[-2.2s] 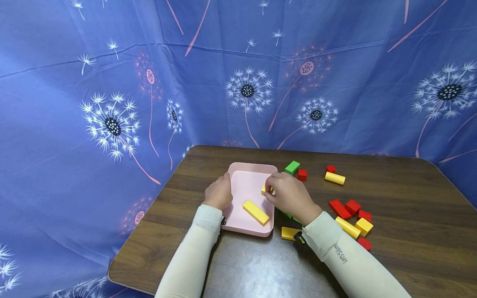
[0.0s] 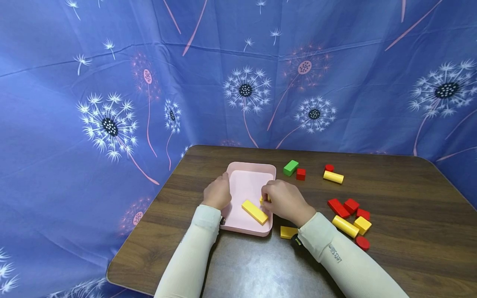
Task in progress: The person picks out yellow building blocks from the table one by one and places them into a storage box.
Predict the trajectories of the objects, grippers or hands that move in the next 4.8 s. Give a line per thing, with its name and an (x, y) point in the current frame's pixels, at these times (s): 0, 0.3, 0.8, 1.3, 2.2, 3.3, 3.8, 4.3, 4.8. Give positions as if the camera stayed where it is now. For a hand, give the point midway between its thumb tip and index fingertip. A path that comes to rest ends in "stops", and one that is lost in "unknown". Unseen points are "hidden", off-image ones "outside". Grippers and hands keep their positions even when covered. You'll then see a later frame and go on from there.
right hand: (270, 205) (270, 205) (269, 206) (269, 207) (270, 207) (270, 207) (270, 208) (272, 202) (295, 189)

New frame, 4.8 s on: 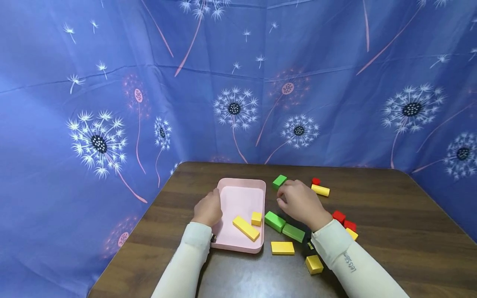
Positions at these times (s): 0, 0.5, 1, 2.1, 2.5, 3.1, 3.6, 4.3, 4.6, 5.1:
yellow cylinder block: (320, 190) (320, 190) (320, 190) (320, 190) (315, 189) (314, 190) (314, 194) (313, 200) stops
right hand: (284, 201) (300, 199) (315, 195) (317, 204) (318, 197) (318, 197) (321, 206) stops

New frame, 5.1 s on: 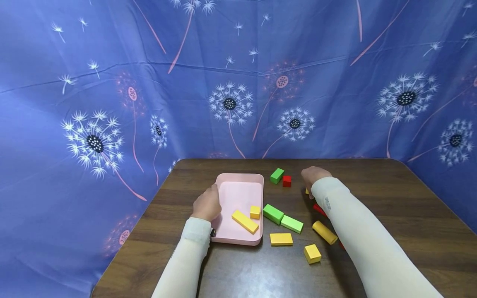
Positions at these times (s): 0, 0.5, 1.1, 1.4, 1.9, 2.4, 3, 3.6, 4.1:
yellow cylinder block: (309, 191) (310, 189) (300, 182) (291, 181) (276, 182) (261, 189) (250, 194) (248, 199) (249, 201)
right hand: (317, 196) (318, 193) (303, 188) (295, 187) (280, 188) (265, 195) (253, 200) (251, 204) (252, 207)

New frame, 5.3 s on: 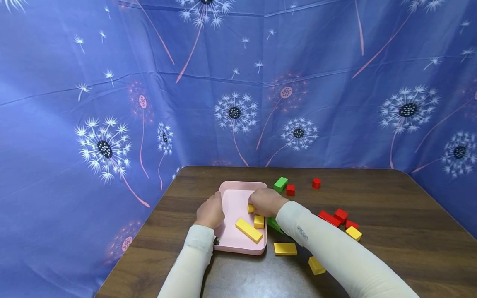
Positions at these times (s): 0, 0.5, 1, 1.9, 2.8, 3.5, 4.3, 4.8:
right hand: (256, 215) (257, 216) (257, 215) (257, 215) (259, 212) (262, 216) (269, 225) (270, 230)

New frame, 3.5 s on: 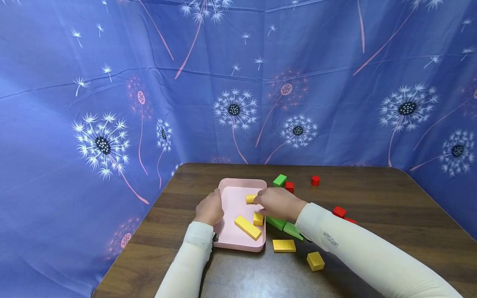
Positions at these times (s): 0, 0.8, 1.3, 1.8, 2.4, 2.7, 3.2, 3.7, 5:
right hand: (261, 214) (269, 223) (270, 228) (271, 231) (272, 235) (273, 235) (274, 237) (275, 239) (283, 246)

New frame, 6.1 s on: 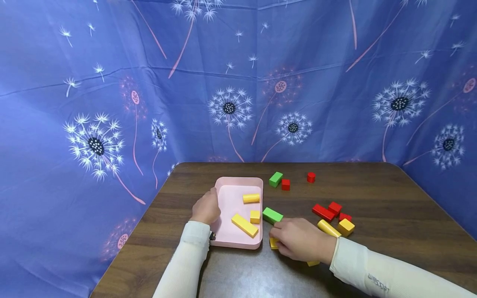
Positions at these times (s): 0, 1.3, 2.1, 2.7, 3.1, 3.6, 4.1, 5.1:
flat yellow rectangular block: (275, 243) (278, 243) (278, 239) (276, 236) (271, 236) (269, 234) (263, 232) (254, 231)
right hand: (281, 247) (282, 248) (282, 245) (279, 242) (275, 241) (273, 239) (265, 238) (258, 240)

